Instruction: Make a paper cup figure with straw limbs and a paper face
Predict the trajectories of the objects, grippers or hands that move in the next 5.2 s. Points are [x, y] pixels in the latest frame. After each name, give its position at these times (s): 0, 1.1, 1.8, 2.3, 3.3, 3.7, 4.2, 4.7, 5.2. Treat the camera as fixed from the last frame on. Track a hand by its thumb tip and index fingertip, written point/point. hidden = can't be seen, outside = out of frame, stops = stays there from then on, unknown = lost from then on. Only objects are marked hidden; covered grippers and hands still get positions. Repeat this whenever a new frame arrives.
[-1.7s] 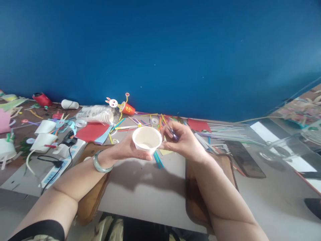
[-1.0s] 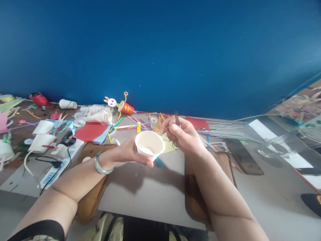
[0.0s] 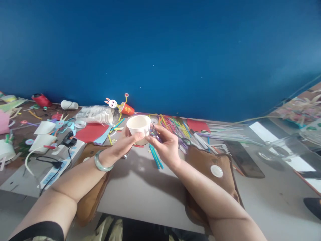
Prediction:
white paper cup: [139, 129] [146, 124] [149, 128] [149, 131] [150, 136] [150, 134] [150, 125] [153, 126] [149, 129]
dark thread snips: [156, 135] [159, 137] [160, 145] [160, 151] [161, 155] [159, 153] [160, 137] [165, 132] [162, 132]
left hand: [144, 132]/[143, 118] [146, 132]/[134, 122] [147, 142]/[134, 126] [146, 146]/[132, 127] [146, 153]/[133, 132] [146, 150]/[133, 132] [146, 138]/[139, 121] [140, 130]/[144, 125] [142, 129]/[140, 128]
right hand: [146, 136]/[148, 125] [151, 135]/[155, 121] [151, 142]/[159, 128] [151, 144]/[164, 130] [149, 150]/[163, 137] [149, 147]/[164, 133] [151, 136]/[158, 127] [153, 132]/[157, 125] [151, 134]/[150, 124]

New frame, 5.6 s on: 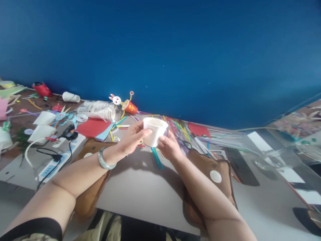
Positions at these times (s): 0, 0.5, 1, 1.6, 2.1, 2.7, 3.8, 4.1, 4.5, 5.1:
white paper cup: [154, 132] [146, 125] [147, 126] [147, 125] [146, 123] [143, 124] stops
dark thread snips: [167, 133] [165, 132] [159, 138] [155, 133] [155, 132] [155, 134] [154, 134] [155, 134] [158, 133] [158, 131]
left hand: [151, 128]/[155, 125] [147, 124]/[143, 117] [150, 128]/[143, 118] [148, 127]/[141, 117] [150, 128]/[140, 115] [152, 132]/[140, 112] [151, 133]/[139, 111] [153, 133]/[138, 110] [153, 133]/[142, 110] [152, 131]/[144, 113]
right hand: [158, 136]/[154, 131] [162, 134]/[164, 132] [158, 141]/[161, 133] [157, 139]/[160, 130] [158, 139]/[160, 130] [158, 141]/[159, 131] [157, 137]/[152, 138] [158, 140]/[156, 131] [160, 136]/[157, 132] [162, 135]/[159, 128]

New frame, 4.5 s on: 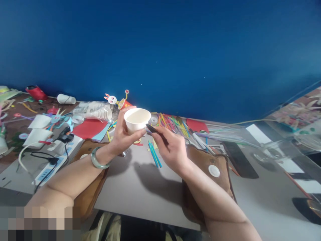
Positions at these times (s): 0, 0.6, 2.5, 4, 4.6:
white paper cup: [137, 121] [137, 123] [141, 131] stops
dark thread snips: [153, 131] [153, 129] [153, 130] [161, 140] [158, 141]
left hand: [147, 131]/[135, 108] [146, 129]/[138, 111] [141, 122]/[149, 120] [149, 131]/[154, 125] [149, 135]/[152, 121]
right hand: [155, 133]/[151, 129] [157, 133]/[154, 125] [154, 138]/[156, 126] [159, 142]/[165, 142] [159, 143]/[165, 145]

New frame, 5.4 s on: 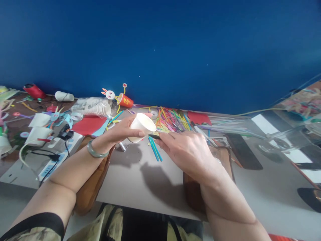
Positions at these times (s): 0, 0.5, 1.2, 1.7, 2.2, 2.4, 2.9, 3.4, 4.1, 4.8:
white paper cup: [142, 127] [136, 120] [137, 121] [138, 123] [135, 119] [133, 117] [136, 119] [137, 120] [138, 119] [142, 122]
dark thread snips: [155, 137] [156, 130] [156, 132] [154, 134] [154, 130] [148, 141] [152, 141] [153, 142] [151, 139] [147, 156]
left hand: [146, 134]/[151, 116] [135, 120]/[146, 108] [139, 130]/[146, 109] [139, 137]/[149, 111] [138, 129]/[147, 109] [139, 130]/[147, 108] [143, 131]/[143, 103] [145, 134]/[142, 107] [148, 132]/[141, 108] [143, 125]/[150, 112]
right hand: [158, 139]/[167, 144] [156, 132]/[160, 135] [155, 134]/[160, 138] [157, 136]/[162, 143] [155, 133]/[157, 145] [150, 131]/[145, 151] [151, 130]/[146, 147] [152, 129]/[147, 145] [150, 128]/[146, 144] [143, 161]/[146, 156]

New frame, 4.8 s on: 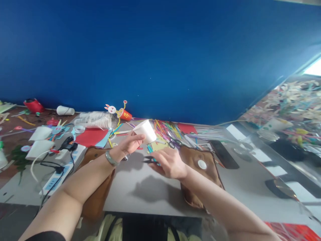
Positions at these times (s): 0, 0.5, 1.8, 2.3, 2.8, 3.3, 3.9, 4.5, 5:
white paper cup: [145, 132] [152, 140] [153, 144] [151, 145] [151, 144] [151, 144] [151, 145] [153, 146] [154, 147]
dark thread snips: [151, 159] [167, 144] [163, 148] [163, 149] [164, 148] [164, 150] stops
left hand: [147, 135]/[150, 124] [158, 150]/[157, 137] [162, 153]/[153, 138] [159, 153]/[149, 138] [160, 152]/[149, 136] [160, 152]/[150, 135] [160, 153]/[150, 137] [160, 155]/[151, 140] [161, 156]/[152, 141]
right hand: [149, 164]/[150, 160] [165, 146]/[164, 148] [164, 150]/[162, 151] [164, 151]/[162, 153] [164, 150]/[164, 155] [164, 152]/[166, 155] [164, 152]/[163, 153] [166, 153]/[163, 155] [166, 153]/[164, 156]

